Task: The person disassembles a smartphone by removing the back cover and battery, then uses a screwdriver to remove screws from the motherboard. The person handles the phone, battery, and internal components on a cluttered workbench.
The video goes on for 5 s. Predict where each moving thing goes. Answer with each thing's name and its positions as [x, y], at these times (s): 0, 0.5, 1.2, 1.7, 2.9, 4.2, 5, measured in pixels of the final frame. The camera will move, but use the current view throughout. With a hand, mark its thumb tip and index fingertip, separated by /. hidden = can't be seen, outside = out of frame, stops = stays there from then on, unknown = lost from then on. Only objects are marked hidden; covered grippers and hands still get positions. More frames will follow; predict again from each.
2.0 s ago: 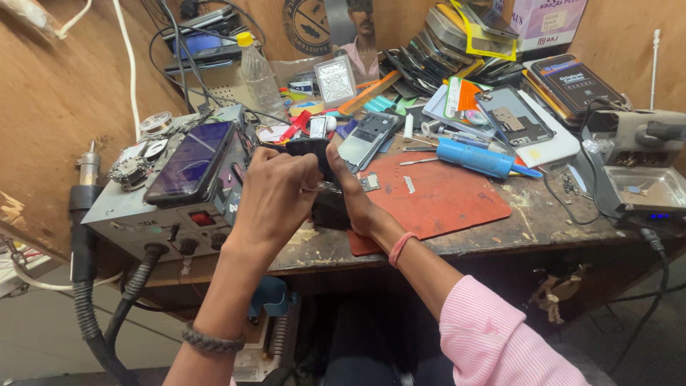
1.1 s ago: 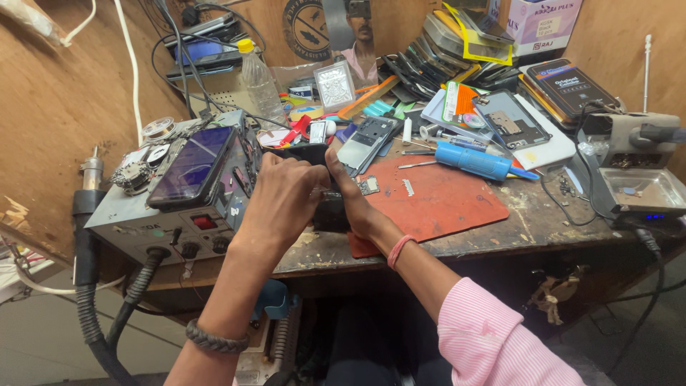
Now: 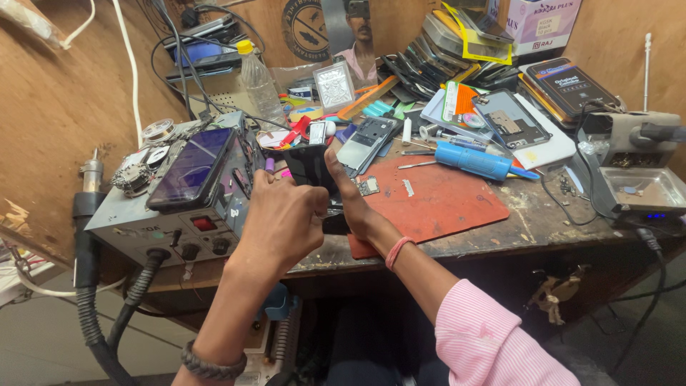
black smartphone with exposed back: [319, 182] [318, 183] [322, 185] [326, 184] [328, 182] [378, 182] [401, 179]
clear plastic screen film: [332, 214] [332, 221] [332, 227] [328, 231] [296, 266] [263, 221] [277, 174]
left hand: [310, 214]/[317, 219] [308, 225]/[315, 225] [304, 244]/[313, 241] [303, 254]/[308, 250] [289, 277]/[293, 271] [257, 229]/[249, 214] [283, 174]/[277, 168]
right hand: [334, 153]/[315, 152] [332, 151]/[298, 163] [343, 146]/[302, 173] [350, 143]/[305, 178] [357, 137]/[307, 184] [414, 138]/[357, 171] [443, 134]/[379, 164]

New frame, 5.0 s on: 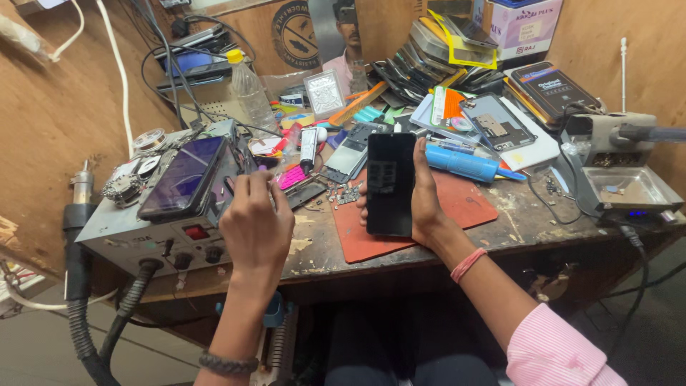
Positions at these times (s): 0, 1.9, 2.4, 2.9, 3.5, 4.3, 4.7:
clear plastic screen film: [268, 182] hidden [58, 186] [48, 178] [214, 336] hidden hidden
right hand: [430, 140]/[369, 170] [430, 139]/[370, 174] [425, 139]/[369, 181] [427, 141]/[370, 176] [425, 140]/[368, 191] [430, 140]/[368, 181] [427, 141]/[363, 184]

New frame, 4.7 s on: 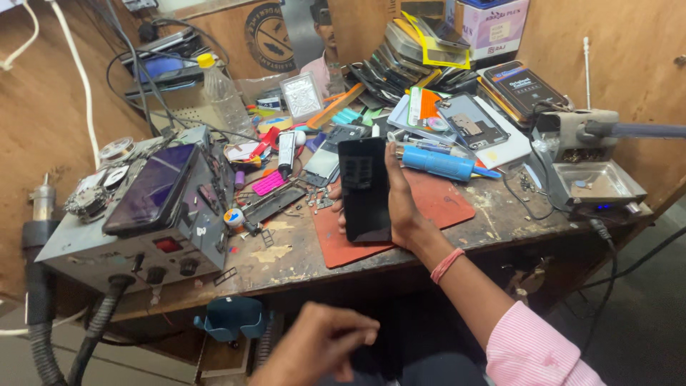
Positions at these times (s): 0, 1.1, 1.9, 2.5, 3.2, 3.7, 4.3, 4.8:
black smartphone with exposed back: [364, 190] [384, 175] [405, 170] [371, 209] [365, 225] stops
left hand: [359, 340]/[367, 335] [319, 217]/[317, 206] [412, 278]/[399, 241] [329, 225]/[336, 223] [332, 230]/[329, 210] [362, 234]/[323, 209] [387, 229]/[350, 198] [385, 261]/[352, 225]
right hand: [398, 144]/[338, 189] [383, 164]/[371, 160] [413, 158]/[398, 150] [371, 238]/[363, 192] [372, 249]/[354, 203] [374, 250]/[375, 205] [387, 243]/[369, 203] [375, 247]/[371, 204]

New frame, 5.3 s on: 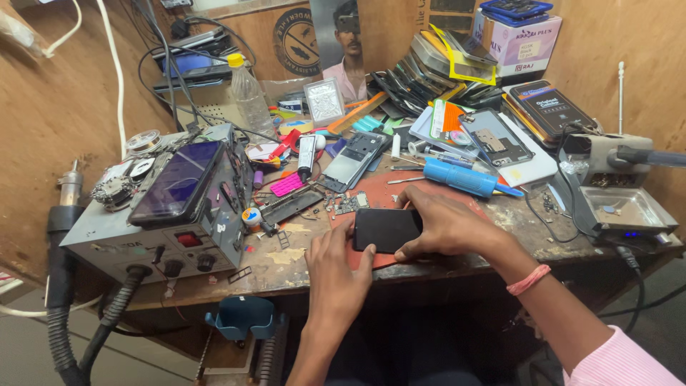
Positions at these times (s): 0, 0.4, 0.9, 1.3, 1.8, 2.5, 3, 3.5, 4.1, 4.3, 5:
black smartphone with exposed back: [394, 231] [403, 209] [393, 192] [374, 203] [384, 208] [386, 205] [387, 203] [385, 202] [382, 183] [379, 184] [406, 193]
left hand: [369, 248]/[351, 220] [369, 205]/[351, 193] [372, 193]/[388, 194] [355, 191]/[365, 194] [370, 187]/[378, 185] [382, 182]/[381, 175] [376, 180]/[379, 177] [386, 174]/[384, 171] [382, 197]/[370, 181] [379, 198]/[371, 184] [380, 183]/[386, 175]
right hand: [403, 260]/[405, 208] [407, 217]/[398, 203] [407, 200]/[398, 176] [387, 211]/[394, 175] [389, 198]/[382, 181] [397, 186]/[386, 179] [395, 185]/[385, 177] [396, 189]/[386, 176] [401, 190]/[393, 181] [398, 191]/[390, 181] [419, 192]/[389, 194]

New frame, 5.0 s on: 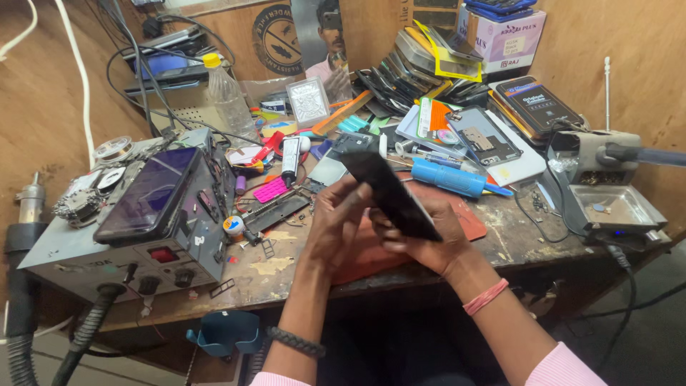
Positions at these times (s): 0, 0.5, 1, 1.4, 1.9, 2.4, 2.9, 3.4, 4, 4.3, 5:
black smartphone with exposed back: [392, 195] [365, 180] [358, 187] [335, 193] [344, 194] [344, 200] [349, 201] stops
thin metal screwdriver: hidden hidden hidden [383, 179] [383, 179] [383, 179] [389, 165] [395, 150] [364, 182] stops
left hand: [365, 185]/[371, 177] [359, 180]/[365, 162] [358, 158]/[359, 157] [316, 163]/[332, 164] [324, 165]/[346, 170] [324, 168]/[344, 177] [336, 169]/[358, 175] [334, 166]/[352, 176] [337, 169]/[362, 179] [340, 170]/[359, 181] [347, 171]/[364, 183]
right hand: [406, 194]/[375, 197] [374, 204]/[367, 199] [367, 205]/[361, 205] [403, 167]/[401, 169] [394, 185]/[394, 177] [397, 181]/[393, 173] [384, 164]/[377, 154] [384, 152]/[375, 147] [370, 186]/[364, 182] [370, 189]/[364, 183] [375, 190]/[369, 184]

